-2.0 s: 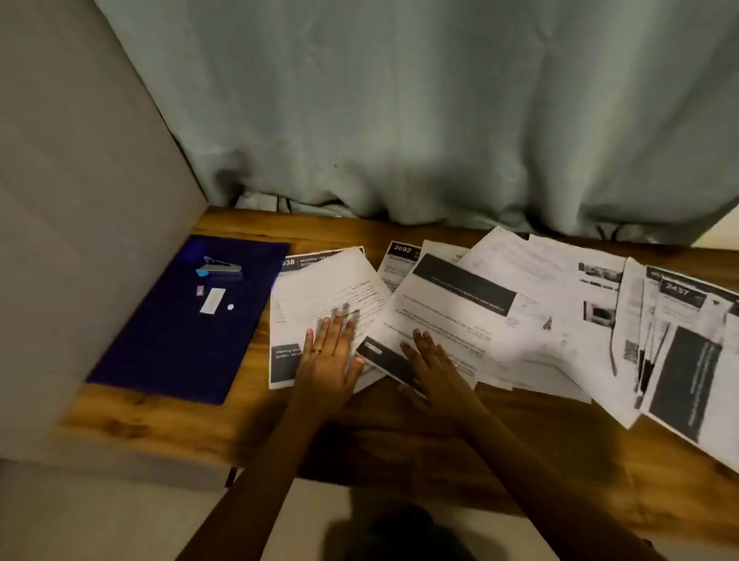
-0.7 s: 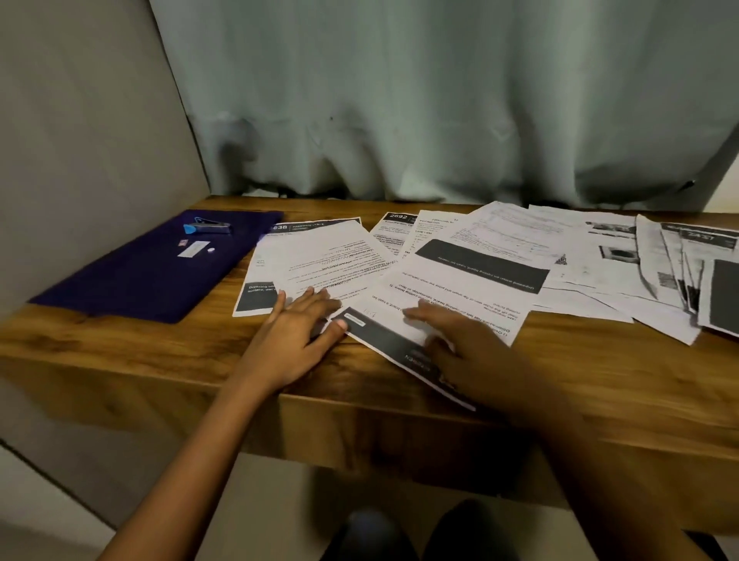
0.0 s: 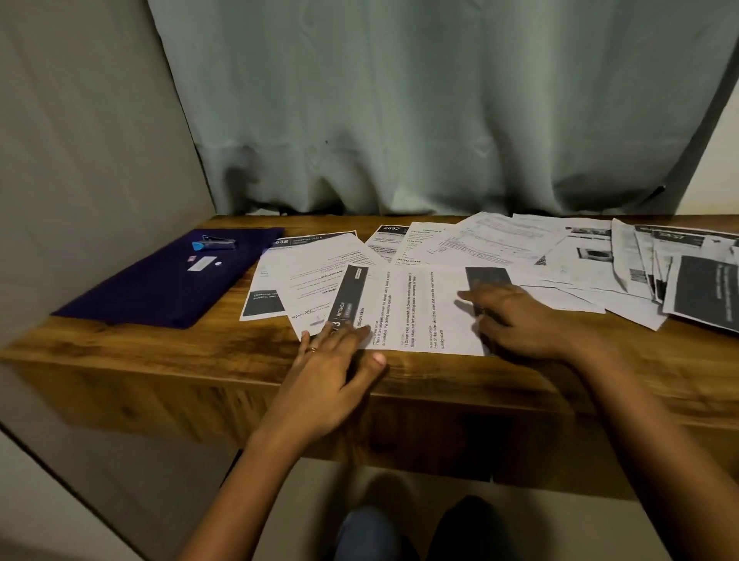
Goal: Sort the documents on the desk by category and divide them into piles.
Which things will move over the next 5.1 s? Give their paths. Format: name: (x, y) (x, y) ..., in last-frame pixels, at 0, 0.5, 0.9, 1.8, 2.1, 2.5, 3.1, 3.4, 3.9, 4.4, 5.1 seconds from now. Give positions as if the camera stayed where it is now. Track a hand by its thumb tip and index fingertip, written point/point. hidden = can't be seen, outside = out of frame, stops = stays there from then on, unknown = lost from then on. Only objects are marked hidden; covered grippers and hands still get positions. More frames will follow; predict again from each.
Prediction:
printed sheet headed 1573: (418, 308) (352, 328) (332, 326) (274, 318) (276, 318) (277, 320) (276, 317) (270, 318) (269, 319) (265, 322) (258, 329)
white sheet with dense text: (318, 275) (318, 275) (318, 275) (335, 267) (359, 280) (406, 298) (414, 319) (414, 328) (409, 332) (399, 340) (402, 345)
left hand: (379, 357)/(372, 318) (359, 354)/(342, 319) (324, 340)/(322, 310) (299, 345)/(301, 314) (300, 342)/(305, 312) (324, 334)/(327, 302) (356, 340)/(354, 308) (351, 346)/(352, 312) (342, 356)/(348, 322) (334, 368)/(335, 322) (314, 419)/(312, 337)
right hand: (476, 318)/(456, 292) (426, 342)/(405, 322) (392, 356)/(384, 329) (370, 314)/(368, 292) (406, 324)/(402, 305) (462, 313)/(463, 293) (454, 367)/(433, 328) (504, 353)/(458, 326) (441, 350)/(444, 309) (452, 343)/(430, 309) (427, 355)/(442, 322)

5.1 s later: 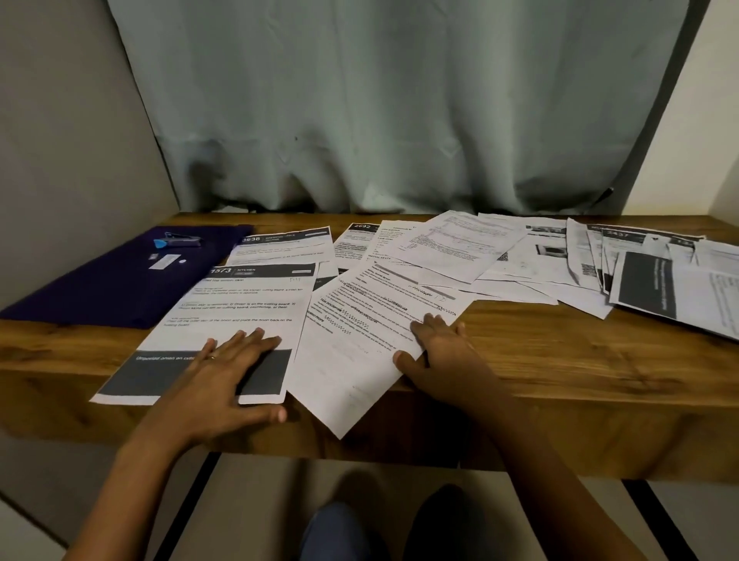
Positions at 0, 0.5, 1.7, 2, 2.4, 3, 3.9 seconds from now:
printed sheet headed 1573: (225, 326) (234, 322) (230, 374) hidden hidden hidden hidden
white sheet with dense text: (369, 335) (369, 325) (271, 306) (252, 319) (271, 317) (269, 317) (253, 333)
left hand: (284, 414)/(282, 333) (291, 417)/(287, 329) (170, 291)/(156, 242) (226, 319)/(242, 297) (225, 311)/(197, 302) (204, 329)/(177, 307) (317, 305)/(302, 278)
right hand: (396, 348)/(411, 316) (338, 436)/(331, 344) (262, 357)/(228, 339) (241, 394)/(233, 354) (260, 391)/(243, 351) (271, 395)/(272, 370) (329, 297)/(330, 275)

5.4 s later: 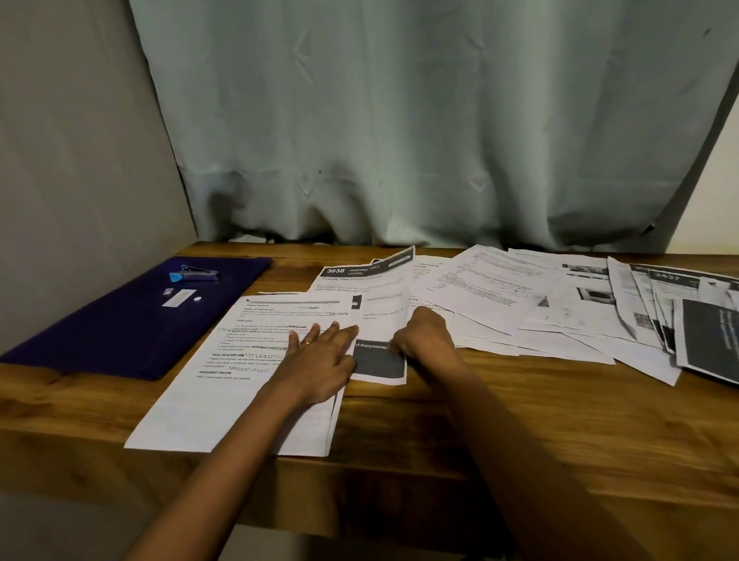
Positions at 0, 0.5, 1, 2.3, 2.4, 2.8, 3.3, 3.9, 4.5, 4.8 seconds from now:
printed sheet headed 3638: (369, 310) (453, 333) (442, 376) (415, 380) stops
printed sheet headed 2641: hidden hidden hidden outside outside (682, 379) (663, 379) (641, 385) (626, 378) (631, 378)
left hand: (352, 351)/(356, 320) (347, 346)/(348, 315) (453, 386)/(447, 344) (639, 410)/(621, 357) (663, 419)/(644, 364) (683, 409)/(671, 359) (668, 422)/(647, 385) (714, 449)/(677, 401) (616, 412)/(584, 364) (613, 411)/(582, 364)
right hand: (394, 345)/(406, 326) (523, 372)/(526, 360) (513, 416)/(512, 395) (706, 382)/(721, 378) (707, 389)/(711, 384) (720, 450)/(721, 459) (705, 430)/(694, 398) outside/(697, 387) (615, 390)/(603, 352) (623, 391)/(611, 353)

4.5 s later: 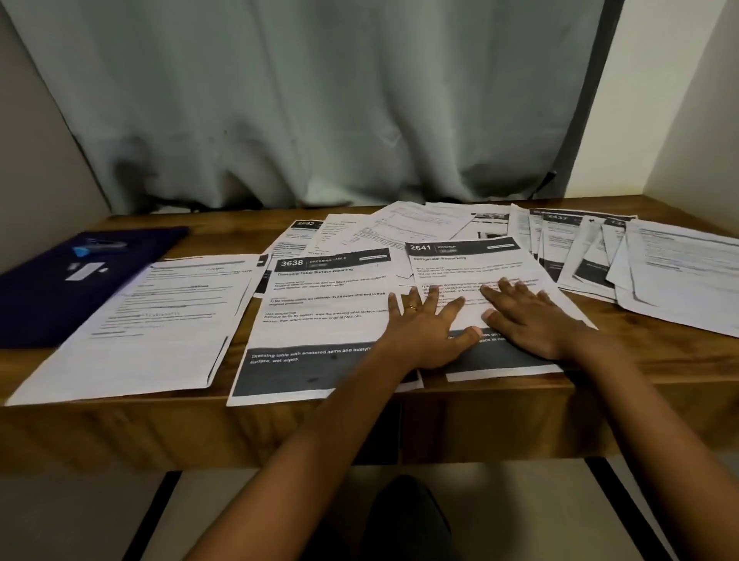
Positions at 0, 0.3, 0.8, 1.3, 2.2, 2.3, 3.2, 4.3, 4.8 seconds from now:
printed sheet headed 2641: (491, 301) (494, 301) (507, 301) stops
text sheet with handwritten note: (691, 272) (691, 272) (691, 272) (719, 278) (660, 276) (644, 279) (681, 292) stops
left hand: (477, 329)/(461, 294) (475, 328)/(460, 295) (533, 318)/(517, 283) (571, 333)/(559, 299) (595, 332)/(562, 294) (597, 330)/(561, 295) (649, 336)/(631, 297) (650, 323)/(632, 285) (666, 316)/(634, 270)
right hand: (485, 313)/(482, 283) (490, 313)/(487, 284) (598, 266)/(588, 262) (644, 306)/(655, 297) (642, 313)/(641, 318) (665, 293)/(663, 291) outside outside outside

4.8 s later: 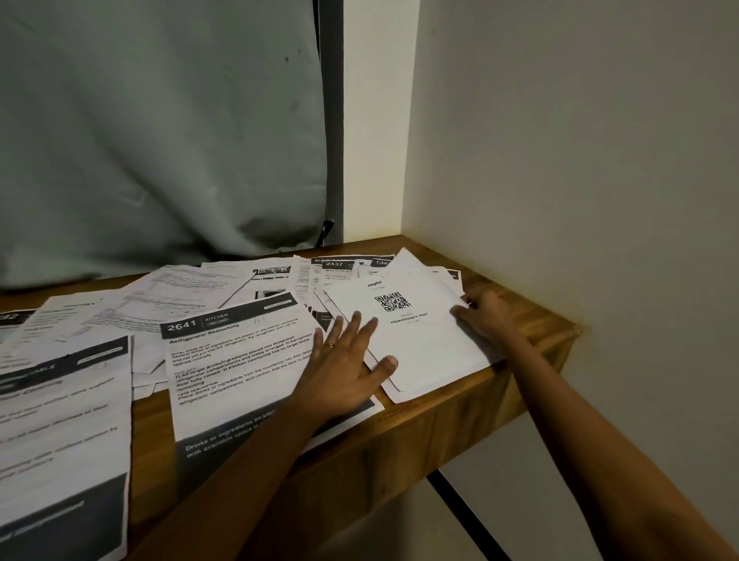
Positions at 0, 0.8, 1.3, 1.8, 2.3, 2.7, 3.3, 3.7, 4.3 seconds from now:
half-blank text sheet: (466, 308) (443, 279) (451, 194) (416, 257) (400, 334) (408, 331) (408, 331) (408, 331) hidden
printed sheet headed 1345: (383, 265) (383, 265) (383, 265) (383, 265) (383, 265) (429, 276) (433, 170) (400, 256) (386, 332)
left hand: (396, 357)/(376, 315) (401, 383)/(390, 342) (400, 384)/(390, 342) (408, 376)/(359, 313) (402, 386)/(384, 338) (403, 387)/(385, 339) (402, 386)/(384, 337) (394, 347)/(334, 304) (394, 373)/(347, 320)
right hand: (454, 306)/(461, 303) (463, 300)/(473, 301) (514, 184)/(509, 181) (470, 245)/(470, 244) (455, 309)/(458, 309) (451, 299)/(464, 299) (489, 139)/(485, 137) (452, 208)/(452, 207) (428, 301)/(446, 301)

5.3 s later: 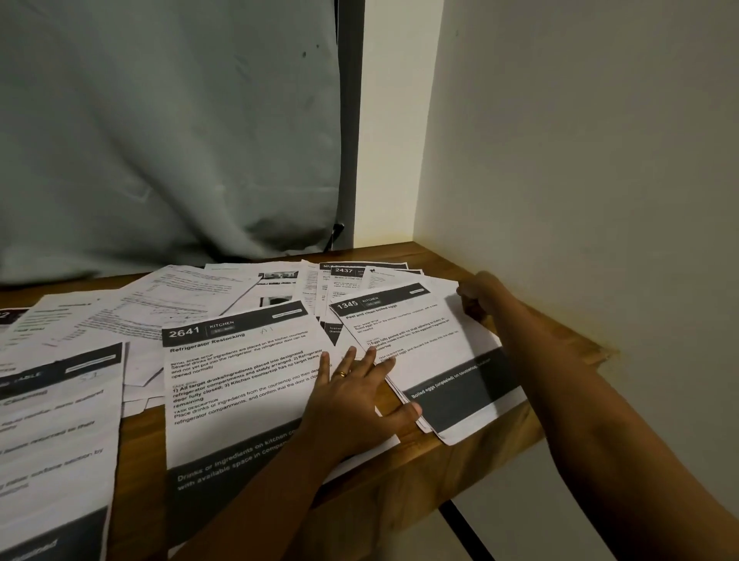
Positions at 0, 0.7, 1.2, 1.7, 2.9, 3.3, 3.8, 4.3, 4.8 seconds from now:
sheet with QR code and photo: (436, 286) (424, 280) (427, 205) (461, 244) (433, 350) (448, 350) (422, 340) stops
printed sheet headed 2437: (346, 282) (346, 282) (346, 282) (346, 282) (346, 282) (346, 282) (355, 301) (354, 297) (355, 240)
left hand: (414, 403)/(393, 348) (416, 410)/(395, 347) (417, 409)/(393, 349) (412, 374)/(358, 317) (415, 406)/(395, 351) (422, 409)/(396, 347) (413, 393)/(383, 341) (414, 399)/(383, 346) (415, 392)/(380, 341)
right hand: (462, 294)/(468, 295) (444, 302)/(459, 298) (475, 192)/(473, 199) (482, 189)/(487, 201) (458, 323)/(466, 308) (474, 298)/(486, 292) (398, 291)/(423, 284) (405, 284)/(421, 273) (410, 209)/(406, 213)

